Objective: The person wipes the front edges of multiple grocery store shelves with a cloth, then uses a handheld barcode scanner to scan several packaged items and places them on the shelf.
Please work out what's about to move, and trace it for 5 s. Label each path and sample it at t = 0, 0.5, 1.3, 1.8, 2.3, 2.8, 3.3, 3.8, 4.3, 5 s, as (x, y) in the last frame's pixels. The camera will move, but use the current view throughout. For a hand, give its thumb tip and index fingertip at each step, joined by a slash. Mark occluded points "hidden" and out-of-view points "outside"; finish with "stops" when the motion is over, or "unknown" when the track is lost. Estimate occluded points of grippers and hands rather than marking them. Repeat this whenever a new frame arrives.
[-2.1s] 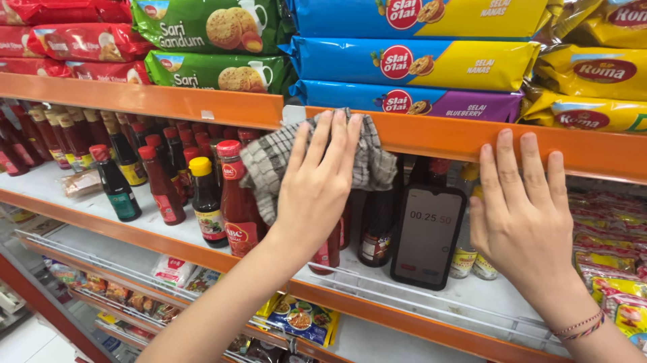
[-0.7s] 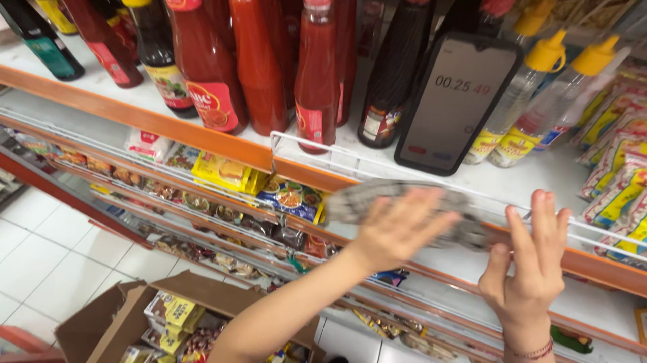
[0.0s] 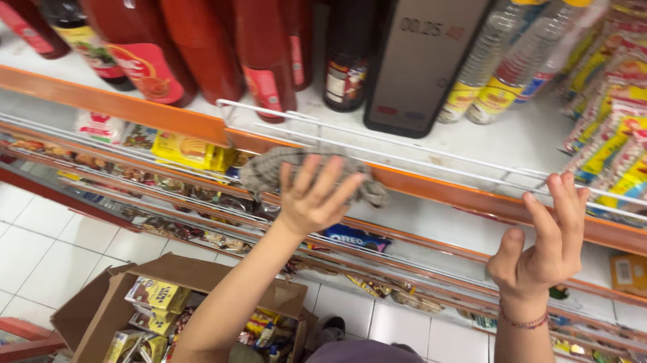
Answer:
gray checkered cloth: (311, 173) (531, 219) outside outside outside (415, 177) (267, 122) (408, 194) (290, 175) (284, 167)
left hand: (349, 188)/(361, 171) (582, 244)/(623, 224) outside outside outside (421, 186)/(430, 164) (274, 138)/(245, 106) (449, 215)/(476, 190) (321, 187)/(334, 169) (317, 177)/(331, 158)
right hand: (519, 222)/(530, 192) outside outside outside outside (598, 262)/(611, 250) (463, 191)/(480, 164) (467, 199)/(479, 202) (457, 196)/(461, 214) (467, 200)/(474, 218)

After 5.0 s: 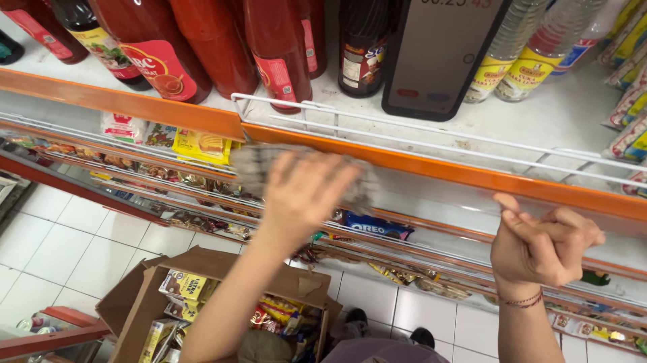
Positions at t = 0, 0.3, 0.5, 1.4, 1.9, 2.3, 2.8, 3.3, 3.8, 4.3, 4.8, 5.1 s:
gray checkered cloth: (303, 174) (292, 177) (302, 179) (354, 184) (588, 220) outside outside outside outside outside outside outside
left hand: (338, 183)/(353, 164) (321, 177)/(338, 154) (344, 179)/(363, 159) (387, 191)/(410, 165) (646, 231)/outside outside outside outside outside outside outside outside
right hand: (497, 200)/(506, 219) (502, 200)/(510, 219) (499, 200)/(510, 218) (493, 199)/(507, 210) (641, 248)/outside outside outside outside outside outside outside outside

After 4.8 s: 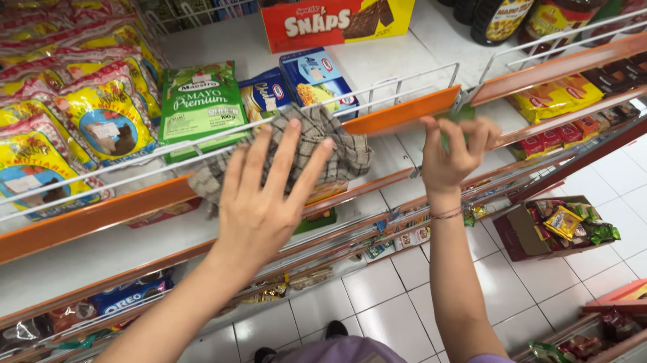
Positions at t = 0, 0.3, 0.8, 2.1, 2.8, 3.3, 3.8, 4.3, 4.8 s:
gray checkered cloth: (285, 156) (321, 170) (441, 139) (395, 180) (377, 190) (296, 225) (138, 289) (12, 342) outside
left hand: (298, 176)/(322, 139) (347, 188)/(365, 141) (489, 145)/(487, 130) (421, 204)/(446, 183) (401, 193)/(410, 174) (318, 232)/(326, 220) (143, 290)/(130, 294) (38, 321)/outside (2, 353)/outside
right hand: (425, 116)/(436, 123) (427, 122)/(437, 136) (473, 146)/(519, 144) (457, 207)/(468, 194) (419, 228)/(422, 217) (350, 233)/(349, 224) (195, 295)/(188, 290) (120, 321)/(107, 312) (118, 311)/(97, 300)

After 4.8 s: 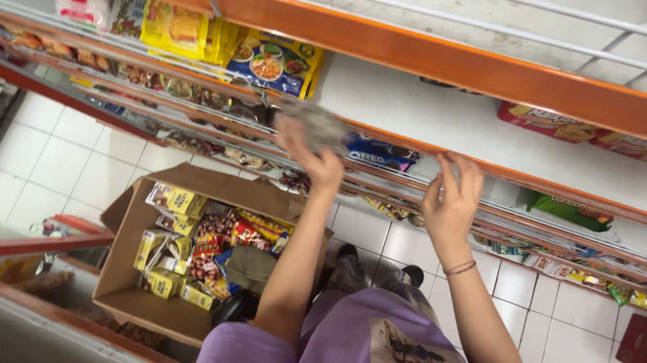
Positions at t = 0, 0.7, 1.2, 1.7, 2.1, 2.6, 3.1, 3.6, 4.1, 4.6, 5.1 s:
gray checkered cloth: (313, 126) (306, 150) (305, 153) (365, 169) (455, 184) (563, 211) outside outside outside outside (510, 192)
left hand: (319, 142)/(298, 114) (319, 157)/(333, 132) (315, 152)/(333, 130) (373, 188)/(399, 157) (487, 193)/(505, 174) (613, 217)/(640, 206) outside outside outside outside (511, 201)/(518, 184)
right hand: (439, 178)/(440, 157) (431, 189)/(425, 174) (432, 189)/(425, 175) (438, 191)/(431, 176) (505, 225)/(500, 221) (613, 273)/(613, 265) outside outside outside outside (631, 261)/(634, 257)

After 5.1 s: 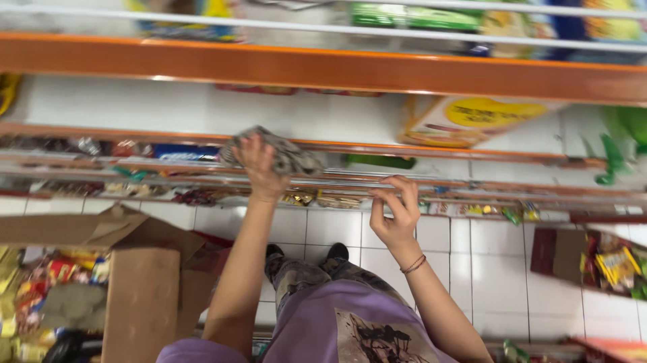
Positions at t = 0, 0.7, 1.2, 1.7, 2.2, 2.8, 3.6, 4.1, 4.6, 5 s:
gray checkered cloth: (273, 153) (159, 146) outside outside (10, 280) outside outside stops
black handheld barcode scanner: (73, 345) (73, 345) (73, 345) (73, 345) (73, 345) (73, 345) (89, 328) (83, 321) (73, 326) (6, 325)
small blue Kraft cheese packet: hidden hidden hidden hidden hidden hidden (2, 285) (46, 274) (30, 271) (8, 235)
left hand: (291, 163)/(267, 143) (207, 152)/(147, 139) (32, 122)/outside (7, 182)/(31, 169) (51, 295)/(33, 295) (82, 316)/(56, 328) (119, 312)/(123, 326) (125, 310)/(83, 336) (95, 315)/(72, 327) (30, 345)/(4, 330)
right hand: (381, 196)/(374, 191) (272, 195)/(261, 194) (177, 186)/(161, 185) (111, 188)/(104, 167) (53, 260)/(46, 241) (32, 258)/outside (9, 283)/(1, 275) (43, 274)/(38, 270) (10, 281)/(18, 281) outside

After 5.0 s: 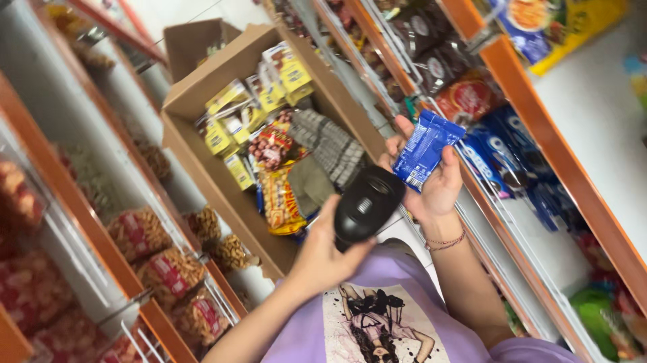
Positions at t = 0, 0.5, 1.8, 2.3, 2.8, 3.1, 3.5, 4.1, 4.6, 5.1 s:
black handheld barcode scanner: (366, 207) (496, 244) hidden hidden hidden hidden hidden hidden outside (295, 278)
small blue Kraft cheese packet: (427, 150) (507, 186) outside outside outside outside outside outside hidden hidden
left hand: (369, 240)/(356, 205) (436, 279)/(444, 240) outside outside outside outside outside outside outside/(551, 345) (323, 256)/(315, 248)
right hand: (455, 148)/(399, 119) (543, 195)/(495, 143) outside outside outside outside outside outside outside (352, 216)/(352, 207)

